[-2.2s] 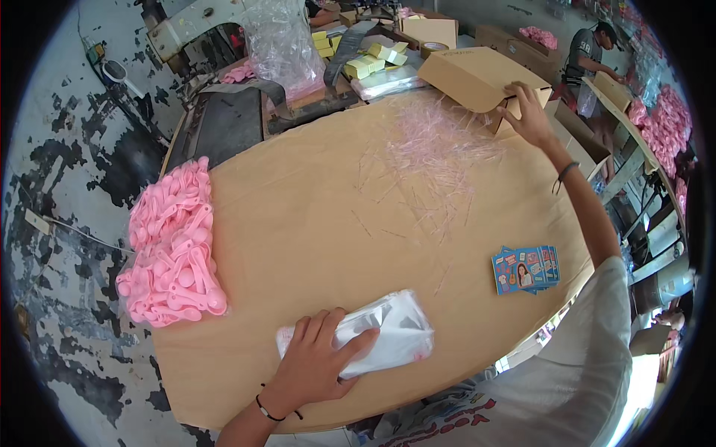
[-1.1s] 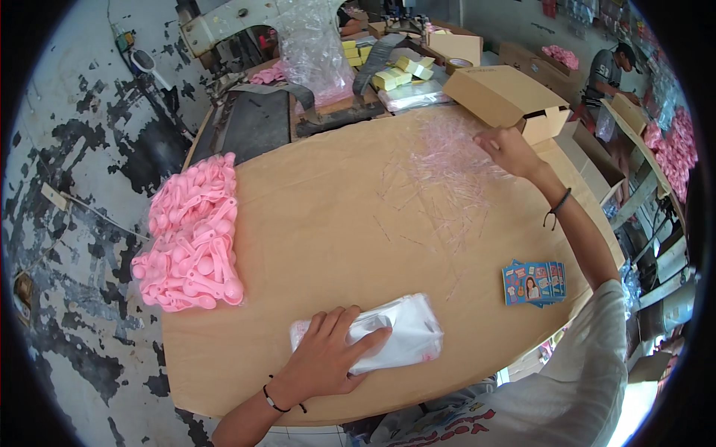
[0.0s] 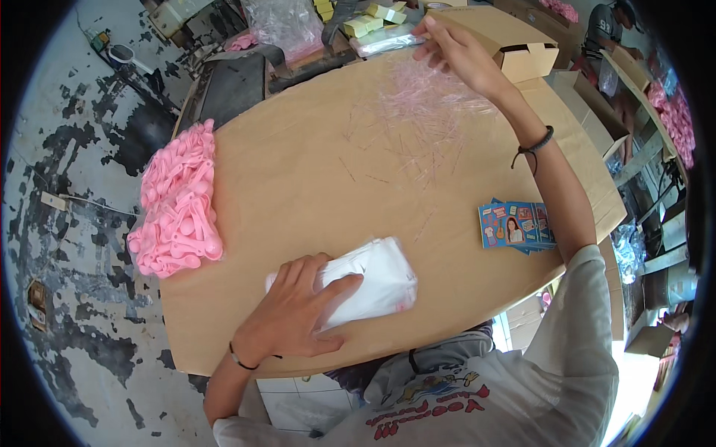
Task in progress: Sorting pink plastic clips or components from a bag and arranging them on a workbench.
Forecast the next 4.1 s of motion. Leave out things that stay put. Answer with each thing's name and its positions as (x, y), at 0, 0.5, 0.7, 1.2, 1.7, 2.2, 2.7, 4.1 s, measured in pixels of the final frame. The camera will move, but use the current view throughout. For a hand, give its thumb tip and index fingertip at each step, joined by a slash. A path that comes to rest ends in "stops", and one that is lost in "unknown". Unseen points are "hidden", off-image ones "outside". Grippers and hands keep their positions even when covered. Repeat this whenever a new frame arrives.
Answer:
stack of clear plastic sleeves: (347, 286) (347, 286) (347, 286) (347, 286) (349, 286) (363, 271) (407, 255) (405, 270)
stack of blue printed cards: (517, 225) (517, 225) (517, 225) (517, 225) (513, 222) (510, 217) (511, 186) (524, 191)
left hand: (341, 334)/(355, 276) (489, 135)/(494, 119) (417, 112)/(422, 103) (366, 137)/(382, 112) (336, 328)/(316, 260) (363, 313)/(331, 267) (426, 283)/(378, 272) (125, 247)/(131, 246)
right hand: (429, 20)/(416, 39) outside (466, 0)/(436, 23) (511, 142)/(502, 131) (514, 251)/(503, 207) (512, 240)/(502, 201) (517, 210)/(503, 175) (473, 61)/(455, 39)

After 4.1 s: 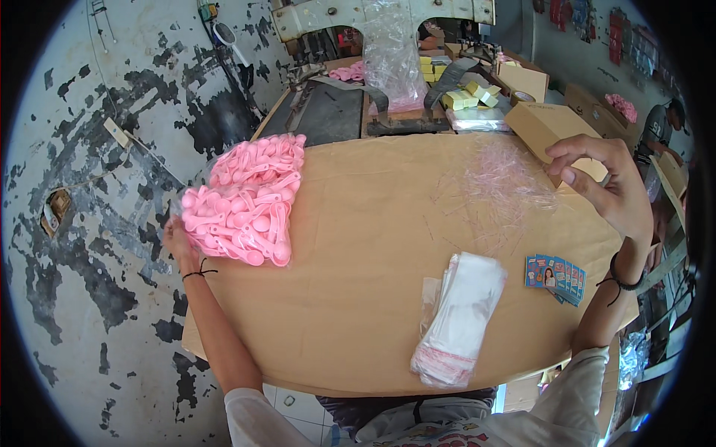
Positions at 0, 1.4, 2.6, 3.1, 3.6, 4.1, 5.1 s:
clear bag of pink scoops: (236, 223) (323, 233) (323, 267) (306, 276) (297, 272) (292, 268) (301, 271)
left hand: (176, 213)/(181, 215) (349, 209)/(360, 195) (326, 254)/(344, 198) (315, 269)/(329, 223) (364, 260)/(369, 235) (367, 249)/(370, 229) (363, 249)/(371, 233)
right hand: (561, 174)/(553, 154) (410, 172)/(387, 144) (389, 228)/(377, 226) (375, 259)/(364, 247) (384, 230)/(382, 227) (388, 241)/(387, 233) (380, 251)/(382, 241)

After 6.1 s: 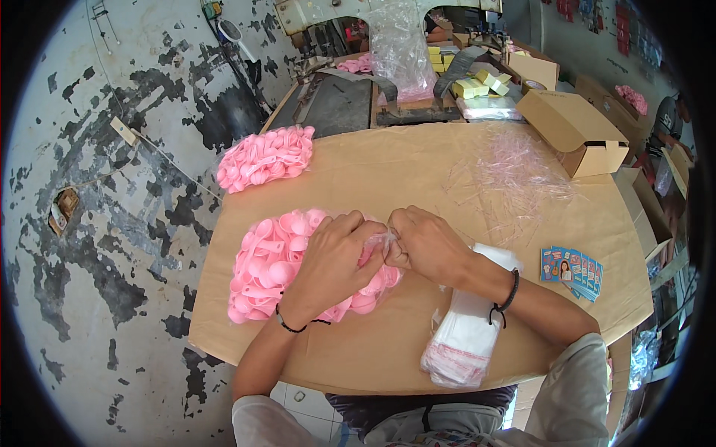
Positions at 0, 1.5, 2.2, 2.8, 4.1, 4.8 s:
left hand: (372, 257)/(378, 232) (364, 238)/(368, 227) (361, 236)/(371, 223) (374, 259)/(380, 236) stops
right hand: (390, 249)/(403, 234) (385, 252)/(390, 238) (384, 250)/(388, 234) (391, 253)/(394, 236) (396, 253)/(397, 237) (391, 253)/(393, 232)

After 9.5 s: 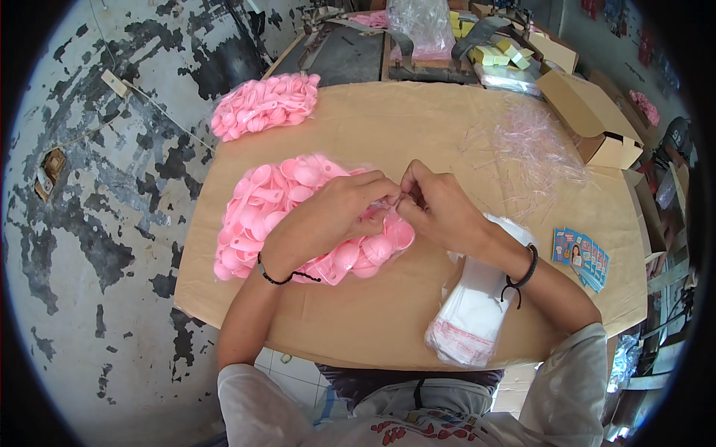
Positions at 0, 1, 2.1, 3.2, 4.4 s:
clear bag of pink scoops: (305, 220) (308, 220) (308, 218) (305, 245) (269, 224)
left hand: (377, 223)/(394, 196) (383, 225)/(399, 200) (381, 200)/(377, 195) (332, 348)/(359, 313) (242, 225)/(236, 192)
right hand: (399, 204)/(407, 190) (418, 190)/(424, 189) (428, 191)/(412, 180) (459, 176)/(447, 163) (384, 238)/(370, 228)

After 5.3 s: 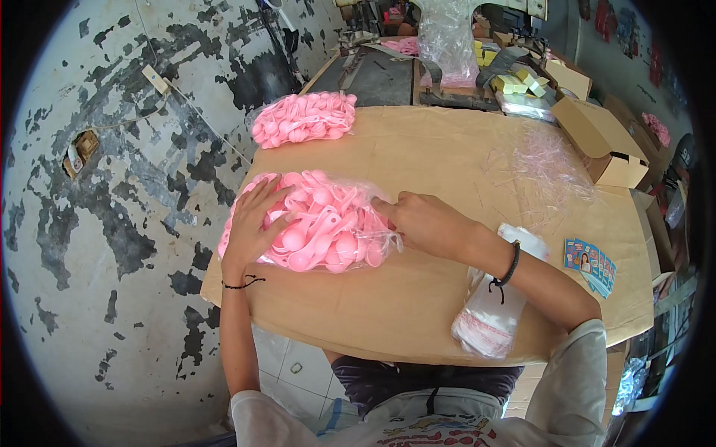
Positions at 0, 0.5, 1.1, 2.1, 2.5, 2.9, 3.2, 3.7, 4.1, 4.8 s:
clear bag of pink scoops: (308, 222) (302, 202) (292, 193) stops
pink plastic scoop: hidden hidden hidden hidden (345, 200) (356, 192) (397, 194) (424, 168) (419, 170) (439, 162)
pink plastic scoop: hidden hidden hidden hidden hidden (352, 157) (395, 154) (452, 122) (468, 114) (394, 194)
left hand: (291, 216)/(290, 188) (286, 182)/(286, 163) (353, 196)/(334, 186) (306, 173)/(298, 160) (287, 172)/(277, 159) (293, 170)/(283, 158) (368, 179)/(361, 127) (443, 181)/(441, 181) (428, 173)/(430, 168) (345, 144)/(337, 132)
right hand: (397, 228)/(385, 212) (387, 219)/(357, 170) (385, 218)/(381, 139) (360, 207)/(348, 186) (356, 206)/(342, 185) (365, 188)/(350, 176) (407, 186)/(394, 175) (449, 124)/(437, 131) (455, 117)/(456, 127) (396, 202)/(389, 193)

